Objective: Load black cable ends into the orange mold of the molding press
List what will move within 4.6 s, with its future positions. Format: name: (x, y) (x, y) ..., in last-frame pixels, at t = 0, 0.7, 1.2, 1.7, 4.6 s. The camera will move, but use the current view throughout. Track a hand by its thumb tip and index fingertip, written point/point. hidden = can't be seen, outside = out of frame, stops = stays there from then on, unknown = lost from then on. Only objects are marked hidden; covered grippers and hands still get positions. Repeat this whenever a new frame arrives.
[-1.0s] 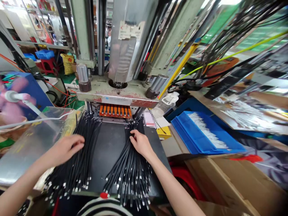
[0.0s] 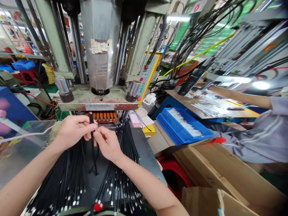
bunch of black cables: (104, 116) (104, 116) (104, 116) (104, 116) (107, 124)
pair of black cables: (93, 141) (71, 153) (67, 155) stops
left hand: (98, 126)/(95, 128) (61, 139)/(55, 145) (51, 139)/(40, 140) (42, 140)/(41, 137) (109, 118)/(111, 123)
right hand: (94, 132)/(94, 139) (83, 172)/(84, 168) (86, 127)/(84, 123) (132, 128)/(131, 129) (113, 115)/(112, 113)

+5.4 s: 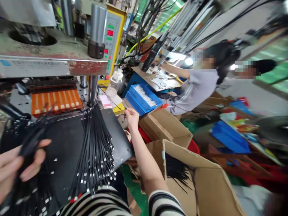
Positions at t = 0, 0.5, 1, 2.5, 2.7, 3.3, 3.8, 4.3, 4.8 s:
pair of black cables: outside outside (14, 175) (18, 133) (37, 146) (24, 100) (10, 130) (20, 111) (12, 104)
right hand: (124, 111)/(123, 110) (82, 137)/(79, 136) (37, 167)/(37, 171) (47, 142)/(55, 139) (46, 120)/(44, 121) (33, 100)/(40, 105) (40, 105)/(38, 108) (39, 108)/(46, 107) (92, 120)/(98, 122)

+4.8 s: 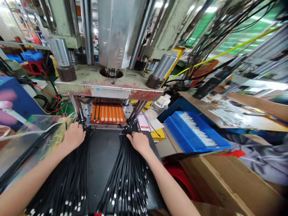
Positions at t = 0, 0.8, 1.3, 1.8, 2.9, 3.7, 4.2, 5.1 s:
pair of black cables: hidden (113, 130) (127, 148) (108, 120) (103, 113) (108, 109) stops
pair of black cables: hidden hidden hidden hidden hidden hidden (118, 130) (118, 105)
left hand: (84, 131)/(80, 131) (106, 128)/(108, 126) (125, 121)/(125, 123) (112, 100)/(106, 103) (106, 103)/(106, 100) (96, 135)/(95, 138) (113, 123)/(113, 124) (110, 125)/(115, 119)
right hand: (130, 135)/(135, 139) (128, 139)/(130, 134) (128, 132)/(124, 135) (101, 136)/(102, 138) (104, 112)/(107, 113) (133, 132)/(133, 135) (116, 134)/(116, 133) (111, 106)/(112, 108)

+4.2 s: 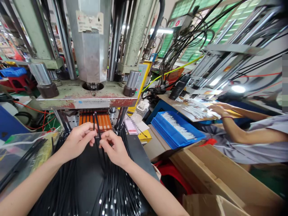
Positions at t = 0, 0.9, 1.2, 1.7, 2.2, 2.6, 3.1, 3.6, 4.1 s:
pair of black cables: (98, 138) (102, 115) (100, 118) (102, 124) (99, 120) stops
pair of black cables: hidden hidden hidden hidden hidden (95, 145) (99, 141) (110, 119) (108, 117)
left hand: (96, 132)/(97, 133) (98, 134)/(102, 128) (100, 128)/(103, 121) (100, 114)/(99, 112) (81, 144)/(79, 144) (90, 140)/(92, 132) (102, 132)/(99, 133) (112, 116)/(110, 116) (105, 138)/(110, 127)
right hand: (101, 141)/(101, 141) (98, 116)/(98, 118) (101, 116)/(100, 114) (104, 120)/(105, 119) (114, 138)/(115, 141) (100, 146)/(100, 142) (99, 138)/(100, 140) (105, 125)/(106, 127) (105, 114)/(106, 118)

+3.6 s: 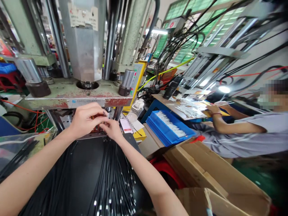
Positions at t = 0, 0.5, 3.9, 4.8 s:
pair of black cables: (104, 119) (104, 116) (100, 115) (100, 115)
left hand: (106, 116)/(105, 115) (100, 138)/(105, 127) (43, 185)/(43, 179) (59, 150)/(59, 153)
right hand: (100, 125)/(101, 127) (101, 114)/(101, 118) (149, 153)/(148, 149) (113, 135)/(111, 137)

